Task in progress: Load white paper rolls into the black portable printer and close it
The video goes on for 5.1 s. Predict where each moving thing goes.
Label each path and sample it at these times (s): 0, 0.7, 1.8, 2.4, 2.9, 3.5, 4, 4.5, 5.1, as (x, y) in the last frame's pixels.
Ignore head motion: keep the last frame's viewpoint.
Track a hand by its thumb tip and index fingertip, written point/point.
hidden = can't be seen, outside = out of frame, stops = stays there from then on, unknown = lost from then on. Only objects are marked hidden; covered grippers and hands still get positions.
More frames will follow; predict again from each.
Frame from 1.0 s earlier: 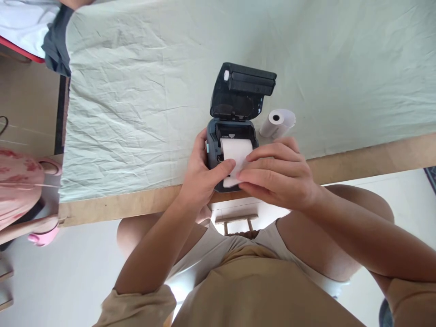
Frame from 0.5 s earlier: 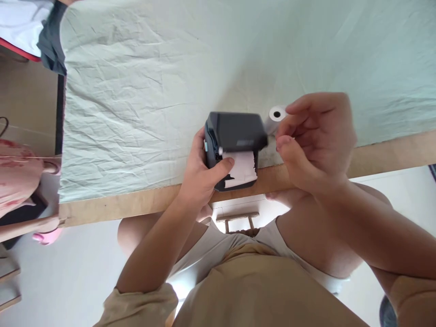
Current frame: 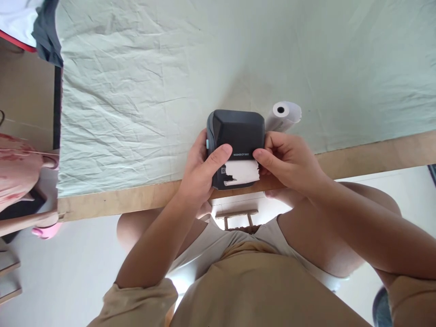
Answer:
black portable printer: (236, 149) (234, 148) (240, 140) stops
white paper roll with wide black core: (241, 171) (240, 169) (284, 114) (335, 97) (327, 95) stops
white paper roll with narrow core: (278, 116) (278, 116) (278, 116) (278, 116) (278, 116) (276, 120) (299, 109) (243, 135) (239, 145)
left hand: (231, 138)/(229, 135) (207, 122)/(221, 141) (211, 126)/(226, 137) (213, 126)/(225, 136) (212, 128)/(224, 135) (212, 125)/(224, 136) (227, 131)/(231, 136) (225, 133)/(230, 132) (239, 149)/(226, 122)
right hand: (244, 152)/(270, 161) (247, 157)/(274, 154) (288, 128)/(279, 104) (298, 102)/(322, 93) (324, 106)/(336, 61) (269, 129)/(260, 109) (284, 132)/(303, 103) (254, 137)/(240, 139) (239, 179)/(237, 174)

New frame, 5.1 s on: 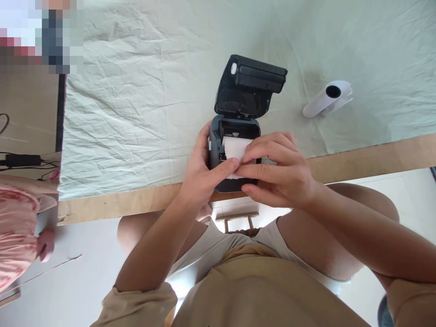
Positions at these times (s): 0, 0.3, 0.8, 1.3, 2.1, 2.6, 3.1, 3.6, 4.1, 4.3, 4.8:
white paper roll with narrow core: (238, 148) (240, 149) (243, 170) (244, 171) (243, 169) (237, 171) (238, 143) (241, 144) (314, 117) (298, 119) (281, 124)
left hand: (238, 152)/(225, 126) (243, 158)/(222, 123) (244, 162)/(220, 125) (246, 161)/(224, 129) (233, 138)/(230, 133) (211, 119)/(218, 145) (207, 126)/(218, 140) (211, 117)/(232, 143) (205, 119)/(225, 138) (207, 119)/(225, 136) (210, 121)/(224, 139)
right hand: (238, 181)/(236, 177) (270, 138)/(271, 122) (251, 153)/(244, 126) (249, 158)/(245, 120) (244, 151)/(239, 119) (242, 161)/(243, 117) (276, 108)/(266, 110) (243, 151)/(237, 140) (268, 126)/(291, 127) (266, 128)/(285, 120) (303, 109)/(318, 71)

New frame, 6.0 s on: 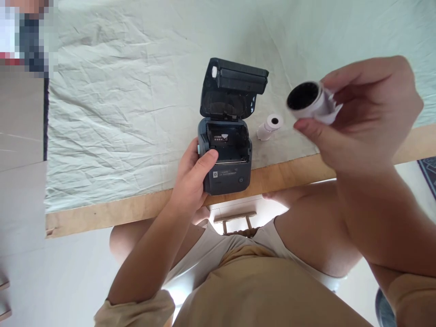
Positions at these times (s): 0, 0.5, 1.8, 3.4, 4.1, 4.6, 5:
black portable printer: (226, 145) (227, 148) (225, 154) (224, 154) (228, 152) stops
white paper roll with wide black core: hidden (230, 139) (234, 175) (233, 173) (228, 157) (230, 147) (371, 78)
left hand: (217, 143)/(218, 141) (218, 146)/(219, 141) (233, 159)/(212, 136) (221, 146)/(213, 138) (200, 132)/(211, 145) (197, 130)/(215, 139) (197, 134)/(210, 144)
right hand: (284, 128)/(305, 99) (239, 133)/(234, 145) (267, 141)/(279, 137) unknown

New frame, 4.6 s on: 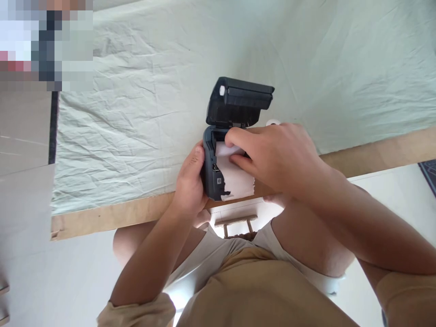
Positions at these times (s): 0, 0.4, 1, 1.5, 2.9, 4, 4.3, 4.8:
black portable printer: (230, 153) (229, 154) (229, 154) (229, 154) (228, 153) (228, 154) (228, 154) (229, 161)
white paper roll with wide black core: (232, 152) (361, 87) (306, 109) (295, 116) stops
white paper roll with narrow core: (272, 123) (272, 123) (272, 123) (272, 123) (266, 134) (230, 156) (232, 157) (237, 179)
left hand: (200, 136)/(217, 144) (200, 139)/(212, 149) (196, 139)/(211, 149) (196, 139)/(213, 148) (209, 144)/(223, 149) (230, 160)/(211, 133) (238, 169)/(209, 132) (226, 159)/(213, 136)
right hand: (236, 147)/(234, 151) (348, 64)/(325, 85) (283, 121)/(296, 104) (301, 119)/(306, 93) (266, 147)/(273, 131) (239, 184)/(233, 185) (261, 141)/(262, 113) (243, 158)/(234, 129)

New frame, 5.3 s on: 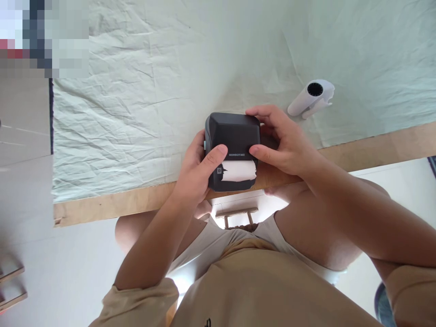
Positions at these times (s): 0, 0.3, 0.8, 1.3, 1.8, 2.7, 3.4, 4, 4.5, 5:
black portable printer: (232, 151) (232, 151) (232, 149) (229, 147) (234, 142) (229, 141) stops
white paper roll with wide black core: (307, 98) (307, 98) (307, 98) (307, 98) (307, 98) (307, 98) (307, 100) (237, 131) (233, 144) (232, 144)
white paper roll with narrow core: (238, 170) (238, 170) (239, 168) (236, 166) (235, 144) (272, 123) (269, 119) stops
left hand: (225, 137)/(226, 133) (225, 137)/(225, 134) (208, 126)/(222, 130) (196, 123)/(210, 142) (205, 121)/(214, 138) (186, 115)/(222, 126) (192, 114)/(220, 136) (222, 133)/(221, 133) (219, 131)/(222, 137) (235, 149)/(221, 132)
right hand: (245, 152)/(238, 117) (245, 152)/(239, 117) (245, 153)/(238, 116) (245, 151)/(245, 121) (236, 143)/(235, 141) (259, 133)/(257, 120) (297, 114)/(294, 85) (243, 138)/(232, 132) (251, 144)/(239, 156) (265, 124)/(254, 96)

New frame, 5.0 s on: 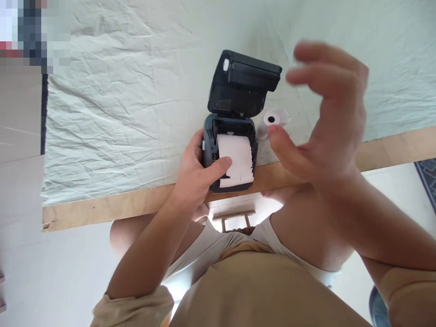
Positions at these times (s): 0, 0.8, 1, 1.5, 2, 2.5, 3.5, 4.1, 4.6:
black portable printer: (232, 143) (225, 149) (228, 148) (231, 149) stops
white paper roll with wide black core: (234, 147) (232, 167) (235, 168) (234, 164) (233, 144) (365, 64) (306, 105) stops
white paper roll with narrow core: (268, 124) (268, 124) (268, 124) (268, 124) (268, 124) (268, 124) (268, 124) (265, 133) (269, 133)
left hand: (236, 151)/(222, 135) (224, 134)/(223, 136) (207, 124)/(219, 136) (200, 127)/(209, 145) (202, 124)/(216, 140) (195, 129)/(213, 141) (200, 128)/(214, 141) stops
right hand: (267, 128)/(256, 101) (233, 150)/(262, 159) (237, 149)/(262, 160) (242, 150)/(279, 150) (242, 140)/(246, 148) (371, 41)/(326, 70) (298, 114)/(309, 90) (261, 144)/(251, 129) (262, 143)/(255, 130)

